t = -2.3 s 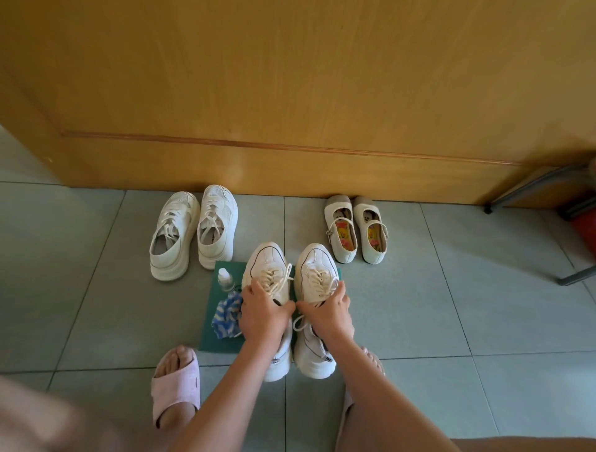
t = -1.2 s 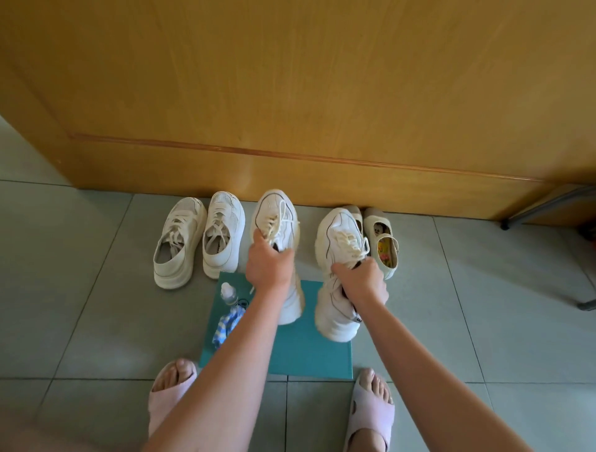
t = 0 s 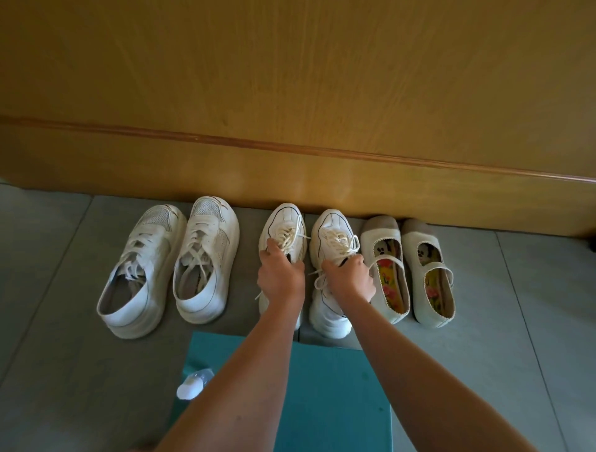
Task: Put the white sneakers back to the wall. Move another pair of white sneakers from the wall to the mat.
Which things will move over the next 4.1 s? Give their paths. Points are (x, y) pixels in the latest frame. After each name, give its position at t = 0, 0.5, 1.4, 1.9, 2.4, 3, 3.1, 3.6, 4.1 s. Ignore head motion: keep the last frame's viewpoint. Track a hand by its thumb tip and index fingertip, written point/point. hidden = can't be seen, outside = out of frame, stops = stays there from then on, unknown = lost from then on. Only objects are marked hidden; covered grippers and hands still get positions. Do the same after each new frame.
white mesh-toe sneaker: (141, 271) (141, 271) (141, 271) (144, 264) (146, 262) (128, 243) (129, 238) (246, 288) (283, 411)
white mesh-toe sneaker: (206, 260) (206, 260) (206, 260) (207, 258) (209, 258) (213, 248) (221, 245) (363, 323) (370, 434)
left hand: (297, 261)/(269, 240) (302, 258)/(272, 237) (168, 216)/(139, 199) (172, 270)/(122, 251) (158, 261)/(121, 250) (141, 240)/(103, 227) (140, 233)/(103, 218) (254, 312)/(211, 275) outside/(249, 407)
right hand: (326, 259)/(352, 262) (328, 257)/(351, 259) (206, 233)/(252, 218) (168, 264)/(224, 234) (191, 260)/(224, 237) (204, 239)/(225, 229) (212, 237)/(234, 228) (376, 347)/(403, 332) outside

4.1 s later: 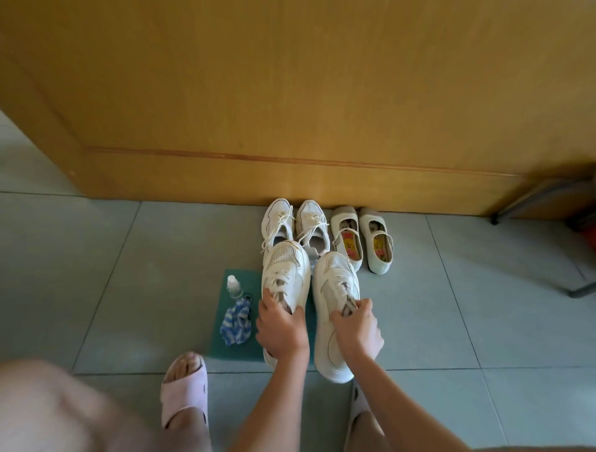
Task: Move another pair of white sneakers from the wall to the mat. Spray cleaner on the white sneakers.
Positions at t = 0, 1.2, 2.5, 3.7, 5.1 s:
white mesh-toe sneaker: (284, 301) (280, 316) stops
small clear spray bottle: (234, 287) (234, 287) (234, 280) (316, 217) (280, 240)
blue and white striped rag: (237, 322) (237, 322) (237, 317) (257, 231) (235, 245)
left hand: (299, 307)/(265, 289) (301, 318)/(265, 298) (238, 309)/(230, 316) (261, 222)/(259, 225) (237, 236)/(238, 237)
right hand: (339, 311)/(355, 310) (324, 320)/(346, 320) (232, 277)/(234, 271) (317, 190)/(311, 211) (259, 244)/(281, 252)

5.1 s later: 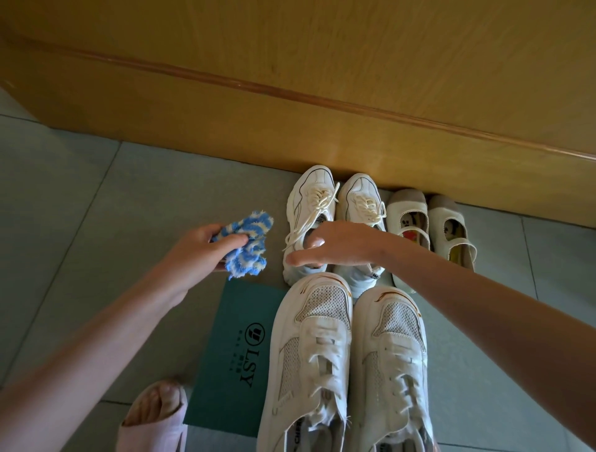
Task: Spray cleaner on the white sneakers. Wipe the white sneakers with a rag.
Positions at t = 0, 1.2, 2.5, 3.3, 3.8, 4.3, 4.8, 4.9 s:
small clear spray bottle: (319, 248) (419, 265) (454, 295) (468, 321) (340, 260) (244, 310) stops
blue and white striped rag: (244, 245) (256, 244) (266, 243) (267, 242) (240, 216) (237, 211) (310, 213) (372, 221)
left hand: (249, 235)/(252, 236) (259, 235)/(261, 237) (270, 234)/(270, 236) (267, 232)/(269, 231) (237, 206)/(241, 209) (235, 201)/(239, 203) (309, 202)/(294, 183) (372, 214)/(359, 196)
right hand: (285, 255)/(317, 266) (395, 252)/(397, 274) (435, 274)/(442, 302) (461, 290)/(448, 316) (323, 272)/(310, 257) (241, 320)/(229, 302) (370, 217)/(362, 193) (402, 214)/(394, 192)

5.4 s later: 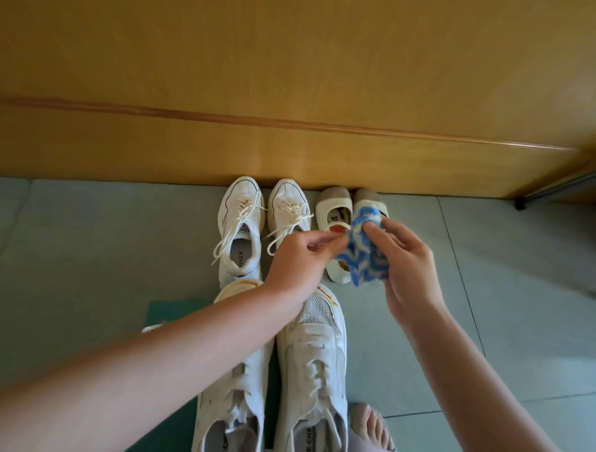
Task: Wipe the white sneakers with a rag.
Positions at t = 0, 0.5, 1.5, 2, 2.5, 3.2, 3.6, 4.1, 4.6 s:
blue and white striped rag: (365, 246) (346, 280) (345, 303) (364, 310) (331, 293) (331, 288) (322, 288) (327, 289) (347, 310)
left hand: (347, 237)/(347, 232) (372, 401)/(316, 343) (342, 375)/(305, 332) (346, 370)/(307, 331) (338, 365)/(305, 331) stops
right hand: (365, 227)/(364, 219) (333, 270)/(325, 255) (330, 296)/(324, 289) (352, 294)/(345, 285) (314, 284)/(308, 282) (312, 281)/(312, 282) (303, 282)/(299, 277) (306, 284)/(303, 278) (333, 292)/(328, 286)

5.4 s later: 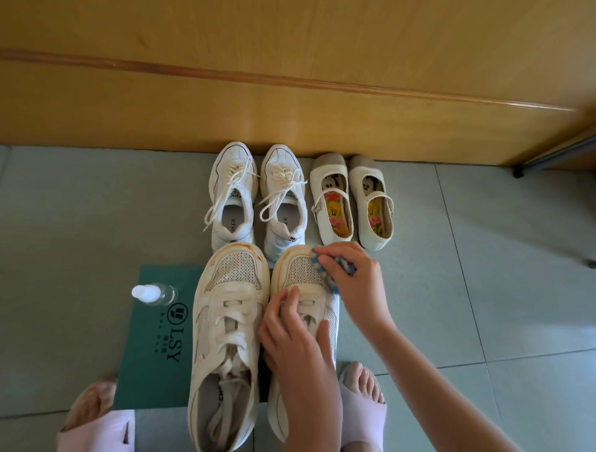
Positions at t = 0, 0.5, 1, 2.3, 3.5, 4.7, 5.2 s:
blue and white striped rag: (332, 269) (338, 277) (345, 287) (356, 267) (314, 249) (306, 251) (325, 266)
right hand: (322, 256)/(314, 248) (328, 263)/(322, 255) (334, 274)/(329, 262) (354, 252)/(350, 234) (305, 239)/(302, 230) (294, 242)/(289, 239) (317, 254)/(311, 250)

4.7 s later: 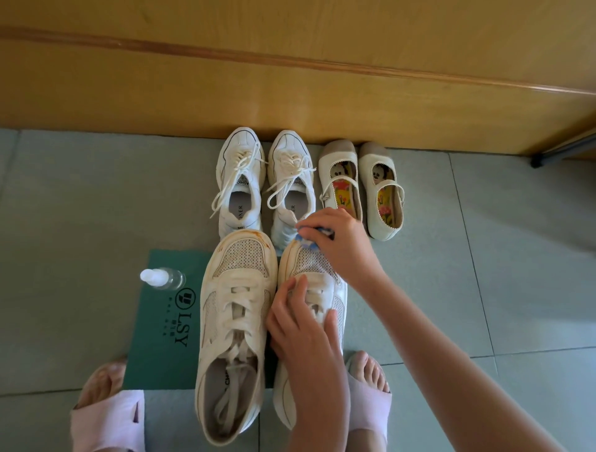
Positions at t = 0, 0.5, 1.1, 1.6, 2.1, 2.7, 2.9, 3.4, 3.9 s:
blue and white striped rag: (314, 239) (333, 254) (323, 237) (343, 255) (356, 271) (358, 291) (355, 297) (355, 287) (350, 304)
right hand: (302, 229)/(297, 226) (325, 242)/(319, 238) (315, 225)/(309, 223) (331, 251)/(334, 237) (349, 263)/(346, 255) (354, 286)/(351, 273) (345, 292)/(346, 278) (355, 282)/(356, 268) (350, 294)/(352, 283)

